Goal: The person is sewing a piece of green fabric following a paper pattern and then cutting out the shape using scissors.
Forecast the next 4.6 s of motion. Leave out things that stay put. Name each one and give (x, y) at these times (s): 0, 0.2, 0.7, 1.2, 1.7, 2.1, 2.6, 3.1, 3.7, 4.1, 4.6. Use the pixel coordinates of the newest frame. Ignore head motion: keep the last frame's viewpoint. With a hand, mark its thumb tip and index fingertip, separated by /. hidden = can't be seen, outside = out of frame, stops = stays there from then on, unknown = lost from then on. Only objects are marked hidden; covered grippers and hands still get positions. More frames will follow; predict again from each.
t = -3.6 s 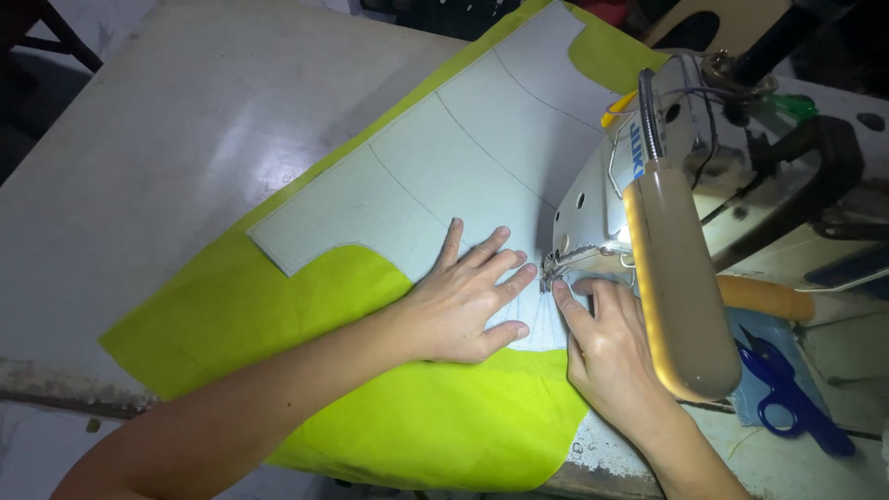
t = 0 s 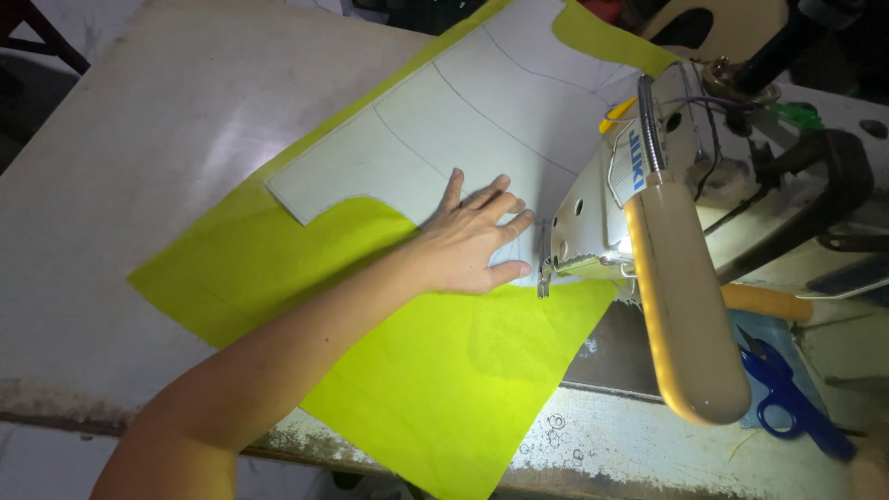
green fabric with white pattern attached: (479, 153) (479, 155) (472, 160) (471, 163) (472, 163) (472, 161) (471, 166) (476, 179) (478, 225) (488, 219) (488, 216)
left hand: (527, 268)/(525, 219) (528, 272)/(526, 222) (510, 242)/(517, 208) (487, 256)/(496, 214) (489, 256)/(498, 215) (488, 255)/(497, 212) (489, 259)/(495, 215) (492, 276)/(497, 229) (517, 357)/(513, 285) (521, 353)/(524, 282) (523, 352)/(527, 280)

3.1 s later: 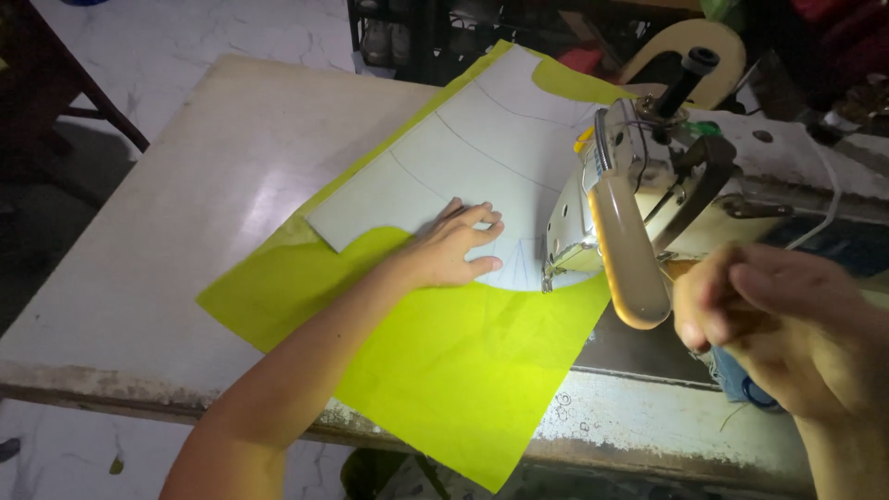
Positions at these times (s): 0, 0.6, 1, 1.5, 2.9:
green fabric with white pattern attached: (482, 187) (485, 221) (493, 218) stops
left hand: (499, 265)/(501, 229) (523, 328)/(517, 272) (527, 326)/(526, 270) stops
right hand: (741, 275)/(710, 294) (599, 314)/(598, 297) (644, 313)/(666, 282) (693, 291)/(694, 271) (572, 301)/(551, 287)

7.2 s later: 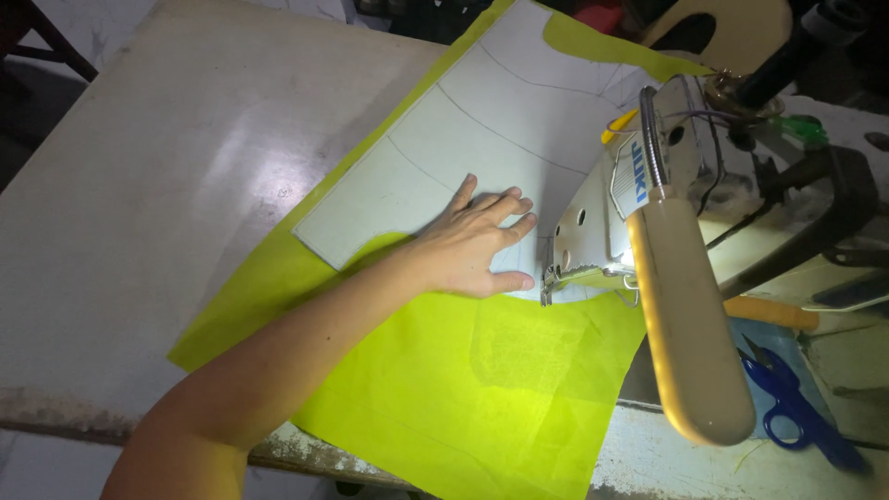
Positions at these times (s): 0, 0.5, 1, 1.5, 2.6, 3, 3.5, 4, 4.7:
green fabric with white pattern attached: (486, 167) (480, 170) (474, 172) (478, 169) (479, 220) (479, 214) (483, 227) stops
left hand: (531, 282)/(528, 220) (516, 261)/(518, 214) (494, 259)/(502, 217) (497, 257)/(506, 210) (510, 356)/(513, 283) (510, 354)/(514, 281) (528, 372)/(525, 292) stops

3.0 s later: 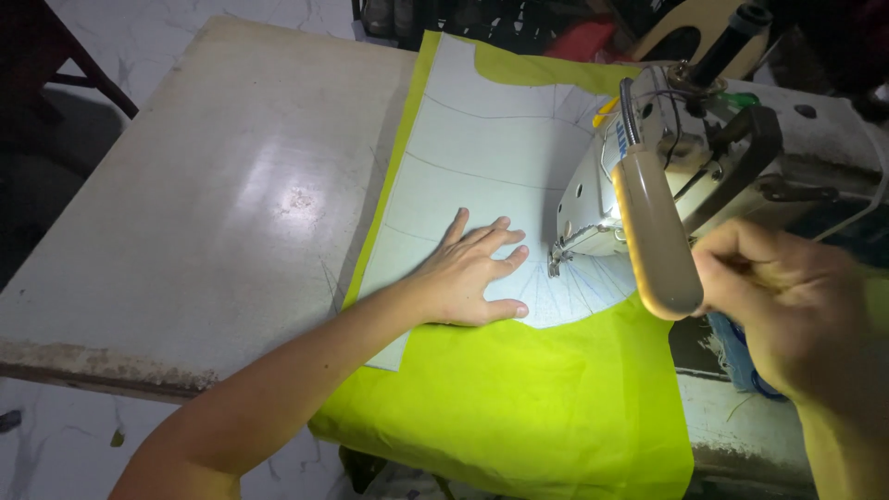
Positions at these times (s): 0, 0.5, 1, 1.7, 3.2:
left hand: (523, 315)/(525, 255) (540, 328)/(535, 264) (539, 324)/(532, 268) (539, 321)/(533, 266) (533, 316)/(527, 258)
right hand: (703, 268)/(700, 289) (585, 307)/(589, 293) (577, 287)/(564, 285) (586, 290)/(565, 288) unknown

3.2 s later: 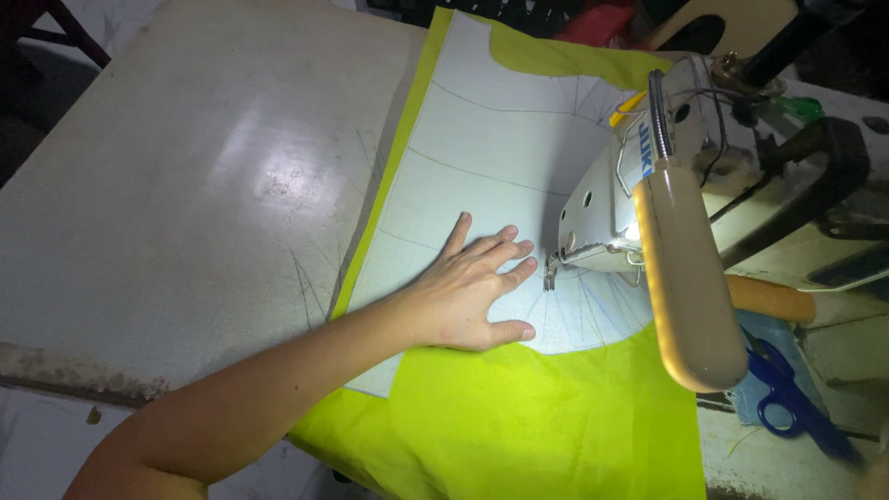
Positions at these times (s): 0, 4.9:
green fabric with white pattern attached: (496, 194) (344, 274)
left hand: (529, 334)/(526, 267) (424, 484)/(450, 410)

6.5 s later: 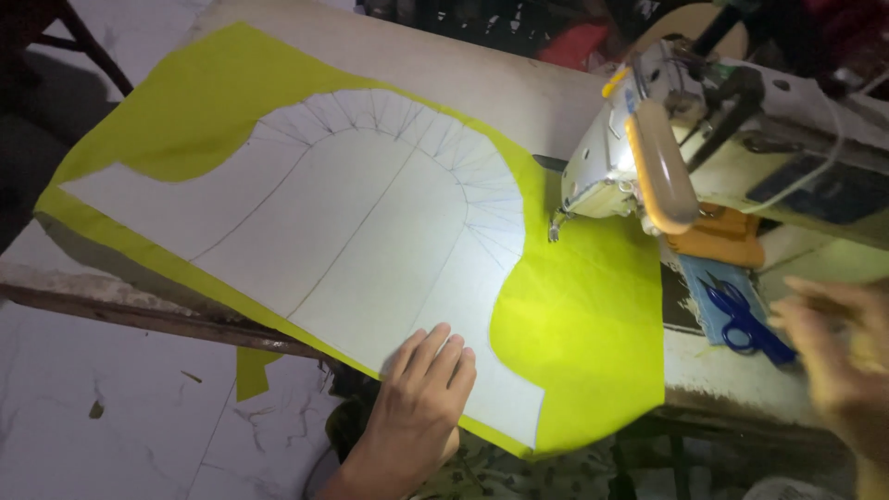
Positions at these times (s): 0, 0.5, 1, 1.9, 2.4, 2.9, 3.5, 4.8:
green fabric with white pattern attached: (364, 243) (362, 244) (360, 237) (358, 249) (356, 250) (364, 244) (366, 243) (397, 270)
blue thread snips: (743, 322) (743, 322) (743, 322) (566, 295) (569, 288) hidden hidden (794, 320)
large metal scissors: hidden hidden hidden hidden hidden hidden (714, 250) outside
left hand: (436, 396)/(468, 356) (421, 402)/(467, 358) (416, 406)/(468, 358) (431, 401)/(463, 363) (428, 397)/(463, 362) (455, 442)/(488, 414) (497, 412)/(524, 434) (563, 437)/(545, 480)
right hand: (764, 305)/(768, 277) (669, 232)/(661, 197) (751, 314)/(753, 305) (554, 279)/(561, 294) (567, 279)/(573, 283) (731, 240)/(727, 250) (703, 250)/(714, 251) outside

